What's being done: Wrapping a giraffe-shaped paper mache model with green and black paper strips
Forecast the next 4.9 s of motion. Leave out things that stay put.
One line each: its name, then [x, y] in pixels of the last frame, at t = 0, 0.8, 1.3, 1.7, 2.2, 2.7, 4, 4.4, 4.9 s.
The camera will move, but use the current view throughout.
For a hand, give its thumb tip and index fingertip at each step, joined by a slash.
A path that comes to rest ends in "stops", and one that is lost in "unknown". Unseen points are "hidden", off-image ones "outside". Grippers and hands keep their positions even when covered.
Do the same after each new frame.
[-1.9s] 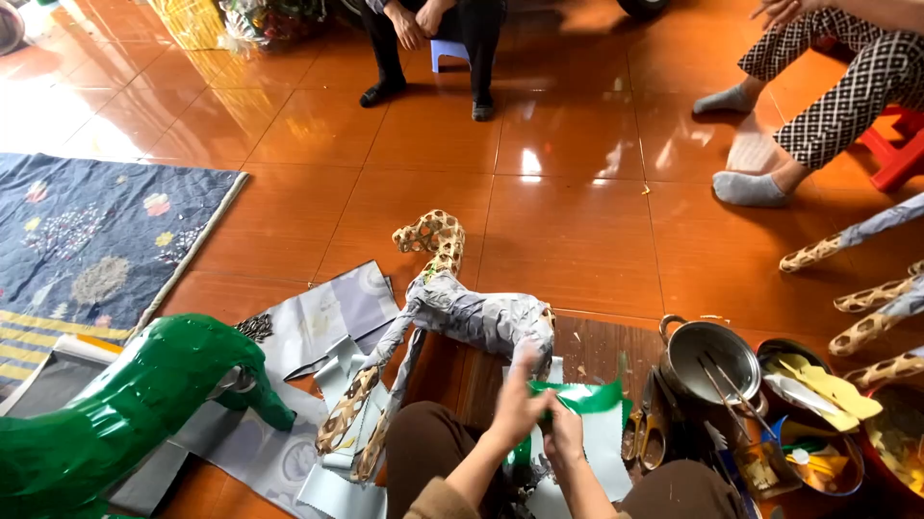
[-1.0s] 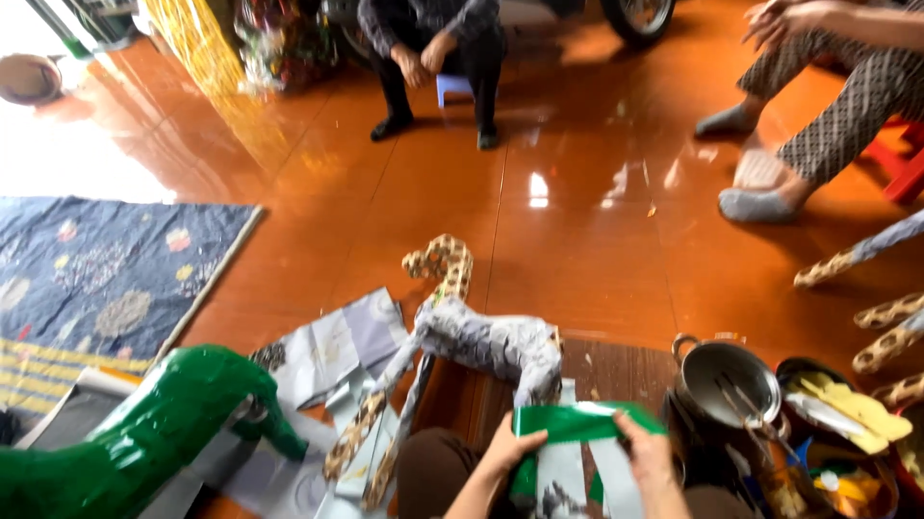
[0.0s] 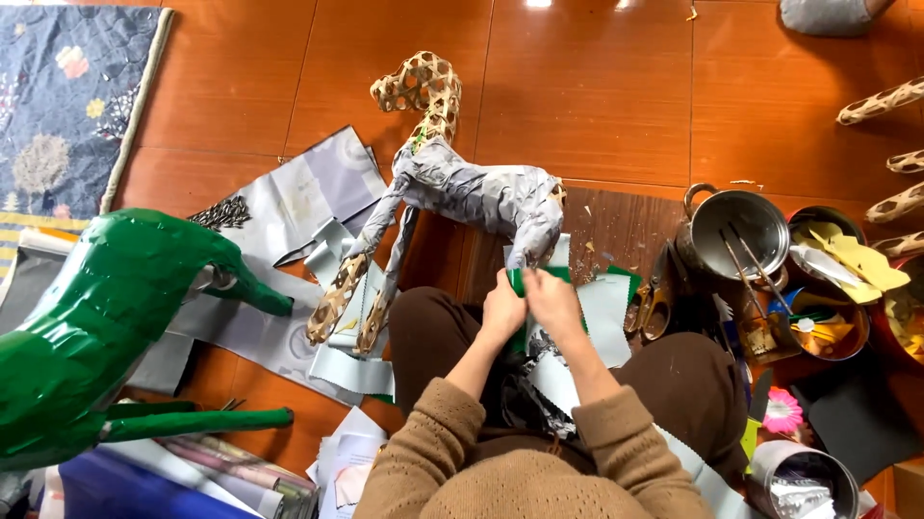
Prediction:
green paper strip with pale backing: [541, 278] [489, 249] [531, 237] [543, 234] [540, 250] [519, 241] [520, 239] [550, 251] [542, 247]
wooden glue stick: [741, 270] [741, 270] [741, 270] [737, 258] [701, 267] [560, 284] hidden [763, 278] [763, 278]
left hand: [532, 295]/[508, 271] [504, 259]/[456, 221] [532, 251]/[521, 211] [536, 257]/[542, 224] [534, 242]/[544, 225] [518, 256]/[516, 222] [521, 265]/[513, 214] [522, 231]/[527, 210] [516, 240]/[509, 219]
right hand: [522, 266]/[524, 281] [511, 244]/[506, 257] [625, 249]/[637, 239] [732, 279]/[733, 275] [688, 300]/[688, 290] [575, 316]/[564, 293] [690, 269]/[679, 254] [669, 262]/[670, 255] [552, 254]/[549, 258]

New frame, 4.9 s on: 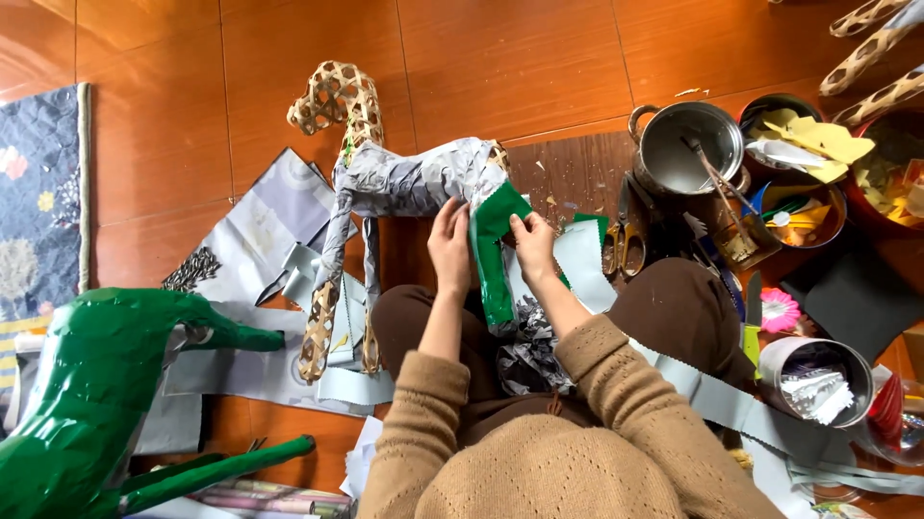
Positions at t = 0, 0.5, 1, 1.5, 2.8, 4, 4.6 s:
paper mache giraffe model: [419, 179] [420, 182] [420, 184] [421, 183] [418, 180] [512, 101] [507, 94]
green paper strip with pale backing: [498, 213] [491, 220] [488, 223] [488, 222] [487, 225] [624, 119] [605, 113]
left hand: [466, 214]/[455, 195] [504, 243]/[473, 226] [503, 245]/[476, 231] [506, 242]/[482, 231] [308, 353]/[309, 344] [442, 265]/[441, 246] [447, 259]/[440, 238]
right hand: [513, 216]/[512, 221] [508, 212]/[505, 221] [511, 214]/[509, 205] [500, 197]/[503, 203] [488, 296]/[500, 258] [812, 312]/[809, 309] [821, 295]/[834, 296]

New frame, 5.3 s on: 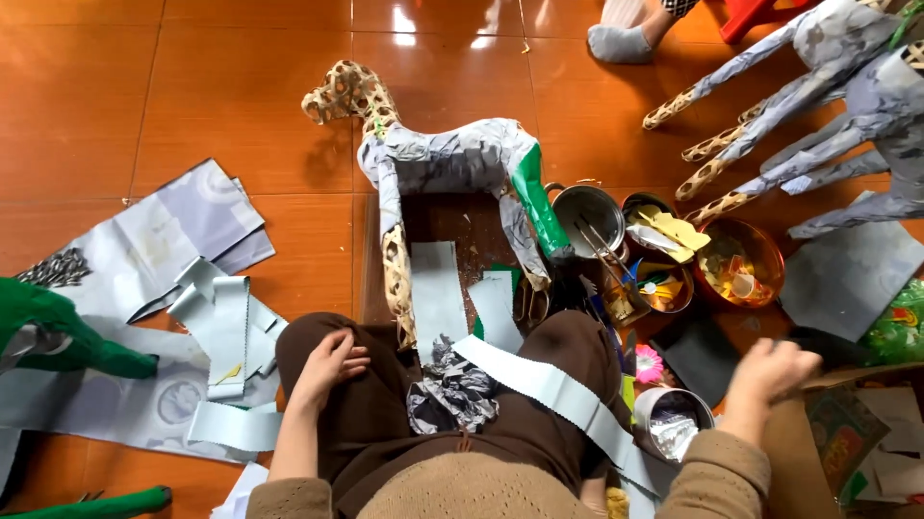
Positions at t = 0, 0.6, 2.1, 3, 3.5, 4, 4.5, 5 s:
small black paper square: hidden [698, 354] [493, 399] [467, 357] [398, 351] [394, 321] [384, 306] [401, 305]
black paper sheet: hidden hidden [486, 351] [720, 375] [694, 362] stops
left hand: [352, 335]/[355, 333] [364, 341]/[369, 338] [465, 351]/[467, 374] [437, 357]/[443, 360] [343, 356]/[376, 348] [376, 320]/[394, 325] [397, 305]/[390, 302] [408, 272]/[384, 268]
right hand: [770, 343]/[778, 352] [721, 364]/[724, 377] [532, 381]/[528, 387] [633, 339]/[620, 334] [431, 332]/[433, 328] [411, 372]/[398, 340] [396, 289]/[407, 288] [407, 288]/[406, 276]

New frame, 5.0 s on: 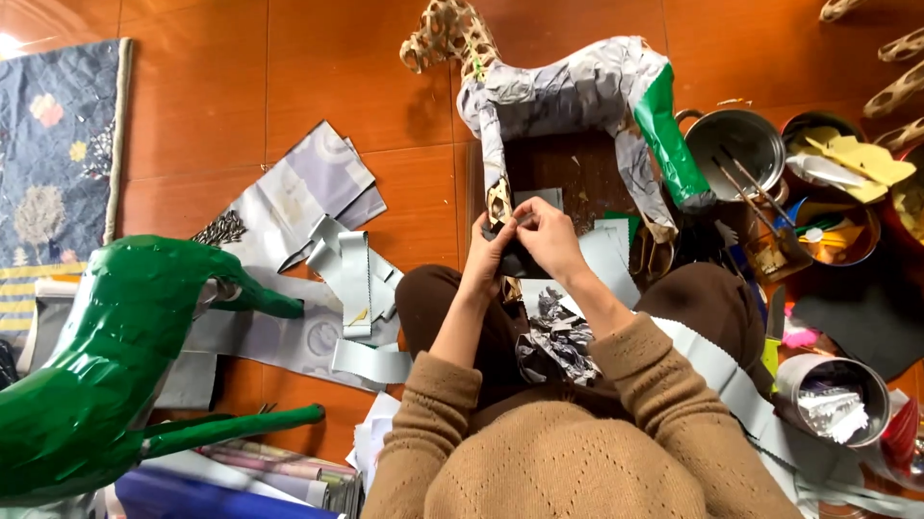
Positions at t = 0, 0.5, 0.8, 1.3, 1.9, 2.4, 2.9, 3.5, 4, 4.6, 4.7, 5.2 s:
paper mache giraffe model: [556, 95] [554, 96] [557, 99] [557, 103] [556, 104] [553, 108] [553, 104] [553, 105] [561, 114] stops
small black paper square: [508, 248] [539, 258] [545, 261] [513, 268] [509, 263] [501, 261] [501, 262] [501, 269] [496, 287] [503, 280] [502, 280] hidden
long green paper strip with pale backing: [707, 360] [707, 360] [707, 360] [707, 360] [707, 360] [707, 360] [701, 361] [740, 373] [778, 266] [753, 224] [758, 226] [674, 342]
left hand: [516, 215]/[489, 211] [530, 231]/[502, 214] [538, 240]/[510, 221] [524, 229]/[512, 224] [524, 224]/[517, 231] [516, 224]/[508, 234] [508, 219]/[510, 229] [508, 225]/[509, 233] [503, 247]/[509, 250] [508, 230]/[513, 249] [506, 229]/[514, 246] [490, 223]/[516, 234]
right hand: [514, 232]/[512, 219] [592, 239]/[578, 228] [531, 267]/[537, 281] [523, 257]/[531, 228] [521, 249]/[509, 239] [560, 290]/[543, 270] [597, 287]/[606, 295] [638, 244]/[637, 248] [720, 154]/[720, 151] [753, 169]/[737, 147] [765, 164]/[758, 136] [509, 266]/[490, 245]

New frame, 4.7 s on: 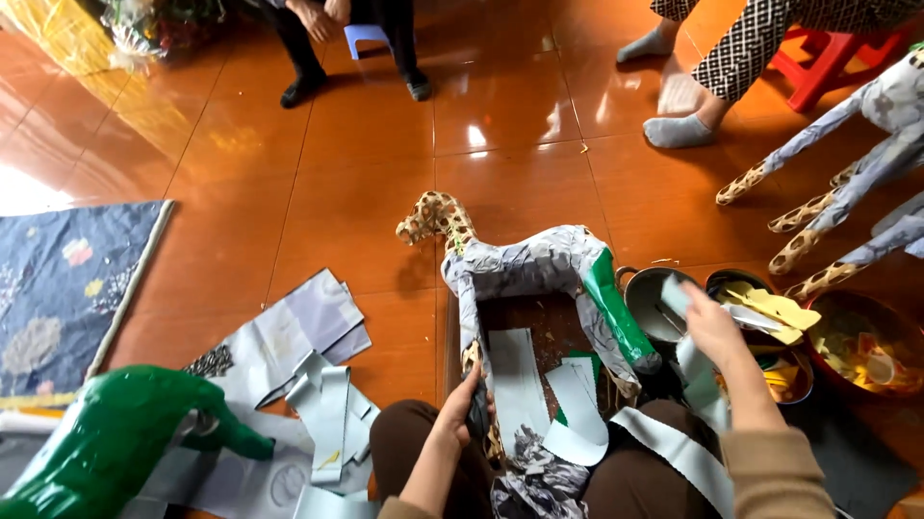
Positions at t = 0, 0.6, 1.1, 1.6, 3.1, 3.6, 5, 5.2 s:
long green paper strip with pale backing: [696, 360] [624, 469] [602, 460] [594, 447] [605, 423] [578, 410] [500, 369] [476, 367]
left hand: [479, 362]/[487, 379] [465, 357]/[490, 368] [427, 369]/[455, 374] [460, 391]/[458, 392] [493, 397]/[472, 380] [486, 377]/[472, 377] [492, 387]/[479, 375] [495, 384]/[476, 371]
right hand: [690, 308]/[682, 286] [480, 396]/[462, 375] [472, 400]/[454, 382] [510, 420]/[497, 442] [502, 386]/[495, 389] [463, 391]/[469, 390] [504, 379]/[501, 395] [468, 366]/[472, 371]

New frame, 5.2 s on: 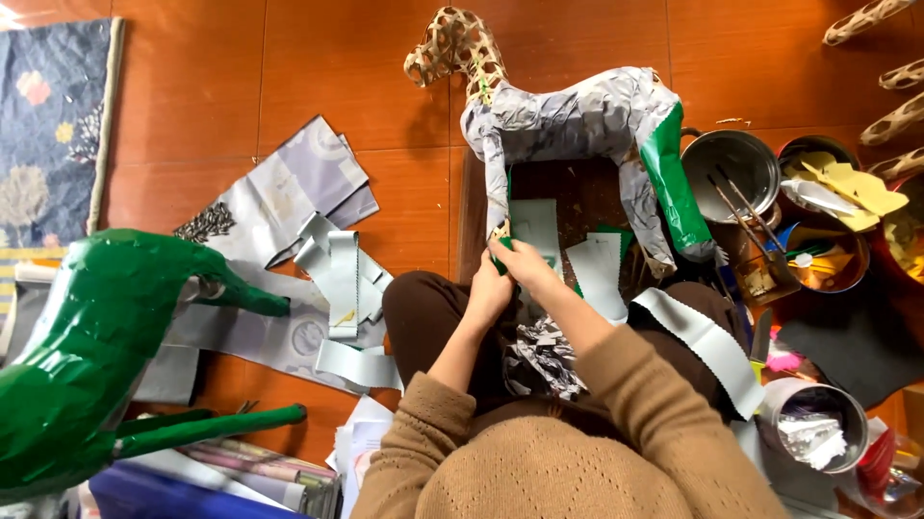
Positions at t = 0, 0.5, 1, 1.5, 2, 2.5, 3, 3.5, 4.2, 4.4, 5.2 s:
small black paper square: hidden [501, 311] hidden hidden hidden [520, 311] [515, 314] stops
long green paper strip with pale backing: [502, 252] [436, 215] [541, 207] [564, 222] [554, 222] [471, 220] [561, 173] [532, 206] [438, 167] [495, 128] [495, 199]
left hand: [517, 264]/[496, 247] [436, 202]/[396, 174] [531, 221]/[510, 177] [518, 239]/[489, 214] [510, 245]/[496, 219] [473, 212]/[418, 186] [545, 205]/[518, 155] [517, 227]/[501, 208] [457, 169]/[414, 141] [506, 144]/[476, 101] [512, 195]/[488, 178]
right hand: [488, 243]/[491, 248] [478, 248]/[500, 232] [515, 233]/[519, 237] [603, 226]/[602, 226] [491, 214]/[486, 224] [492, 220]/[497, 219] [511, 216]/[521, 226] [528, 214]/[523, 238] [474, 209]/[501, 173] [486, 221]/[496, 193] [489, 178]/[490, 186]

